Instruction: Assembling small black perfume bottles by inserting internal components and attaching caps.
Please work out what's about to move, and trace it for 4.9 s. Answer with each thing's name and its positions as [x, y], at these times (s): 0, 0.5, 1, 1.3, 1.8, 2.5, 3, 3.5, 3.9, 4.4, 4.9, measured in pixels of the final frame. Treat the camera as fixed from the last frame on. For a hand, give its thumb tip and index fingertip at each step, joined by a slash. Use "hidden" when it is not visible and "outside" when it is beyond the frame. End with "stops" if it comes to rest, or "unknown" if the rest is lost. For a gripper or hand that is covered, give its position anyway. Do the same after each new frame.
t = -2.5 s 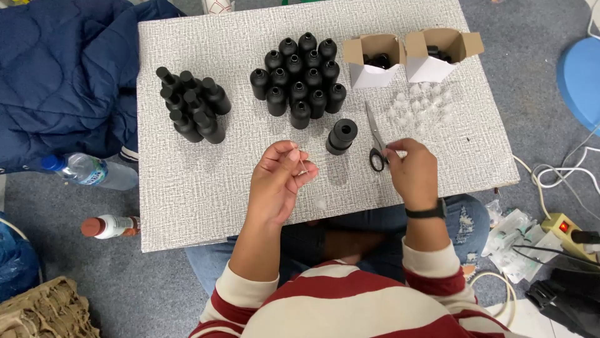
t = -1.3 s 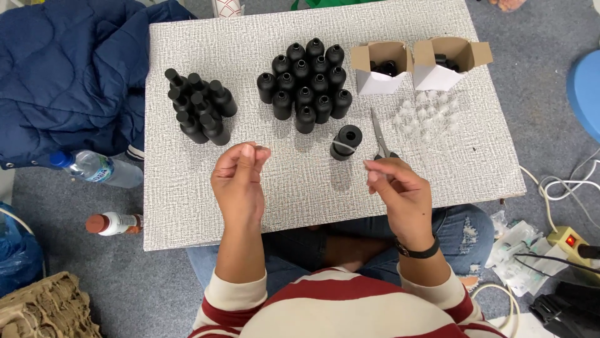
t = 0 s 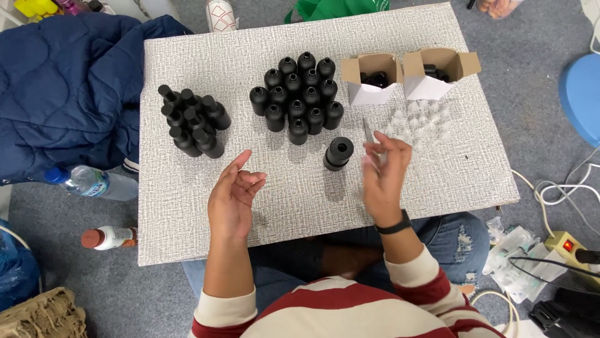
small black perfume bottle: [259, 100] [259, 100] [259, 100] [263, 106] [299, 164] [307, 169] [311, 172] stops
clear spray pump with dip tube: [373, 154] [374, 143] [358, 175] [357, 169] [348, 172] [373, 147] [355, 126] [349, 125] [341, 131] [323, 145] [317, 158]
black cylindrical pressing tool: [338, 154] [355, 148] stops
left hand: [233, 169]/[247, 153] [255, 157]/[254, 146] [260, 116]/[252, 68] [267, 116]/[259, 84] [312, 171]/[280, 152] [321, 177]/[309, 153] [324, 179]/[313, 155] stops
right hand: [367, 156]/[372, 132] [346, 158]/[379, 122] [337, 185]/[362, 161] [341, 187]/[360, 162] [337, 189]/[339, 169] [367, 150]/[378, 143] [351, 127]/[355, 115] [343, 124]/[347, 113] [334, 130]/[337, 120] [322, 143]/[320, 135] [315, 155]/[315, 151]

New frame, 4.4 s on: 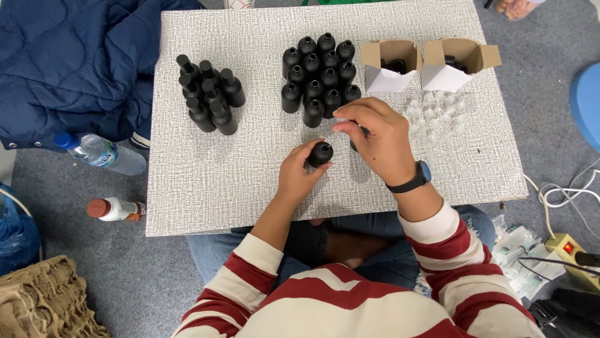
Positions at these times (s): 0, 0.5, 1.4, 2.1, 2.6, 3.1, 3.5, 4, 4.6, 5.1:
small black perfume bottle: [319, 156] [319, 156] [320, 157] [319, 157] [319, 157] [314, 160] [310, 164] [310, 167] [312, 171] [313, 170]
clear spray pump with dip tube: [337, 122] [329, 136] [329, 147] hidden hidden [342, 148] [344, 153] [345, 159] [343, 166] [344, 166]
left hand: [331, 166]/[323, 141] [331, 166]/[321, 142] [332, 167]/[323, 142] [332, 167]/[323, 141] [332, 166]/[324, 140] [328, 171]/[321, 137] [327, 176]/[320, 147] [325, 180]/[320, 152] [328, 182]/[326, 157] [328, 183]/[324, 162]
right hand: [336, 120]/[335, 111] [327, 133]/[327, 128] [330, 143]/[332, 146] [330, 148]/[331, 154] [330, 147]/[330, 156] [346, 147]/[349, 142] [347, 154]/[351, 150] [348, 163]/[352, 158] [344, 170]/[347, 162] [345, 170]/[348, 163]

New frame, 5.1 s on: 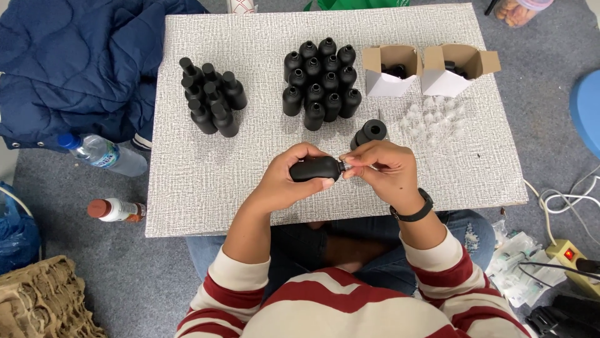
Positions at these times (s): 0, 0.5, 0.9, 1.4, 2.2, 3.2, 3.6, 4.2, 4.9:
small black perfume bottle: [315, 170] [315, 172] [315, 172] [325, 176] [329, 175] [309, 148] [293, 144] [306, 140] [316, 145]
clear spray pump with dip tube: [346, 166] [344, 170] [343, 168] [354, 174] [338, 151] [313, 125] [291, 120] [302, 115] [330, 125]
small glossy black collar cap: hidden hidden hidden hidden hidden hidden hidden [405, 58] [372, 117]
left hand: [329, 183]/[326, 162] [326, 181]/[324, 169] [326, 180]/[324, 168] [336, 186]/[335, 170] [327, 174]/[334, 158] [296, 131]/[323, 138] [287, 128]/[302, 138] [286, 128]/[315, 125] [306, 147]/[313, 138]
right hand: [347, 170]/[350, 163] [347, 172]/[346, 166] [343, 170]/[345, 161] [358, 154]/[364, 189] [394, 126]/[378, 176] [412, 53]/[406, 51] [399, 50]/[404, 56] [416, 58]/[412, 47] [386, 115]/[375, 121]

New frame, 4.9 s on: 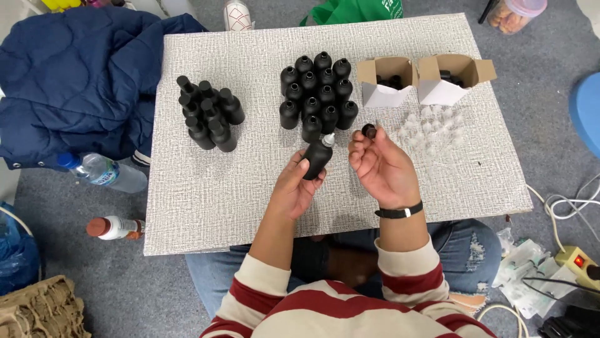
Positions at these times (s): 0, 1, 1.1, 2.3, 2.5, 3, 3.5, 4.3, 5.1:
small black perfume bottle: [315, 160] [310, 180] [311, 181] [318, 192] [322, 200] [328, 193] [310, 186] [306, 192] [315, 197]
clear spray pump with dip tube: [329, 140] [347, 170] [348, 172] [361, 189] [360, 189] [364, 183] [338, 172] [330, 171] [355, 190]
small glossy black collar cap: [369, 131] [377, 165] [375, 166] [375, 187] [376, 185] [377, 181] [395, 176] [379, 172] [370, 189]
left hand: [305, 161]/[312, 152] [318, 196]/[302, 165] [317, 198]/[302, 166] [326, 211]/[310, 172] [318, 202]/[315, 194] [337, 212]/[318, 183] [317, 205]/[300, 172] [322, 208]/[306, 171] [333, 207]/[327, 179]
right hand: [383, 130]/[372, 135] [390, 168]/[378, 150] [389, 169]/[377, 151] [358, 190]/[359, 179] [361, 188]/[358, 178] [366, 184]/[364, 172] [402, 178]/[398, 153] [391, 179]/[378, 151] [356, 199]/[362, 180]

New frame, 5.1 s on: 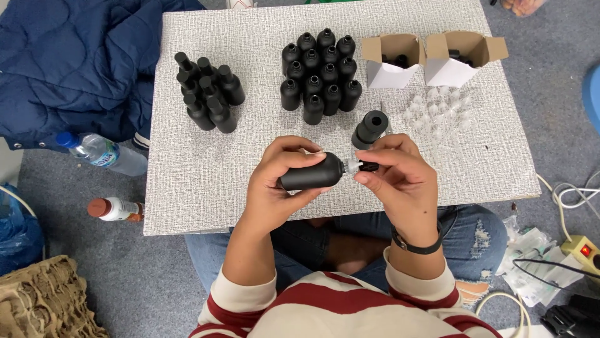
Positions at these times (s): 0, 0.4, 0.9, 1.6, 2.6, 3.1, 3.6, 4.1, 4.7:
small black perfume bottle: [312, 173] [314, 177] [313, 176] [307, 177] [312, 182] [313, 182] [313, 181] [316, 183] [321, 185]
clear spray pump with dip tube: [352, 166] [354, 170] [353, 166] [347, 169] [349, 177] [350, 178] [351, 176] [353, 181] [357, 180]
small glossy black collar cap: [368, 166] [367, 169] [370, 163] [379, 167] [360, 176] [360, 177] [362, 176] [363, 180] [366, 180]
left hand: [330, 183]/[324, 153] [333, 189]/[327, 158] [332, 190]/[323, 155] [327, 193]/[316, 156] [331, 199]/[324, 161] [332, 199]/[328, 162] [332, 198]/[327, 161] [334, 201]/[329, 164] [337, 201]/[332, 163]
right hand: [354, 176]/[361, 156] [352, 174]/[353, 159] [360, 175]/[385, 143] [376, 176]/[384, 174] [364, 180]/[366, 167] [362, 184]/[364, 169] [364, 183]/[366, 165] [364, 182]/[364, 171] [364, 180]/[364, 173]

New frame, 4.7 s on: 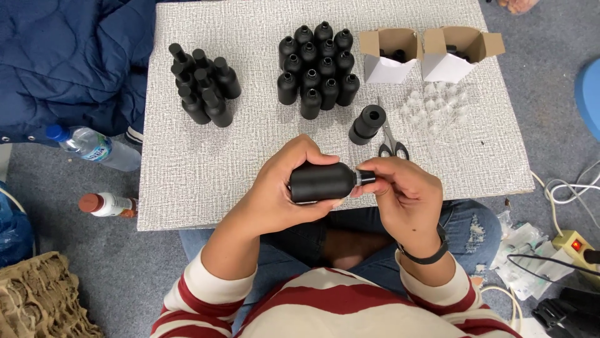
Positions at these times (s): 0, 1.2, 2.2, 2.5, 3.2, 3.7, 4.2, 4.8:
small black perfume bottle: [322, 182] [313, 152] [324, 162] [307, 146] [286, 145] [297, 146] [297, 146] [304, 154]
clear spray pump with dip tube: [358, 177] [346, 149] hidden hidden hidden hidden hidden hidden
small glossy black collar cap: [367, 177] [356, 149] [362, 156] [344, 139] [315, 135] [333, 140] [326, 147] hidden
black cylindrical pressing tool: [367, 125] [367, 125] [367, 125] [367, 125] [397, 118] [378, 136] [364, 143] [367, 152]
left hand: [338, 199]/[334, 160] [324, 159]/[316, 147] [337, 180]/[324, 149] [321, 158]/[312, 135] [301, 154]/[294, 135] [313, 163]/[305, 137] [310, 161]/[300, 140] [317, 174]/[303, 152]
right hand: [365, 177]/[365, 170] [353, 147]/[347, 131] [359, 159]/[353, 149] [361, 155]/[354, 128] [414, 104]/[407, 106] [379, 140]/[394, 115] [350, 173]/[353, 111] [361, 174]/[363, 124]

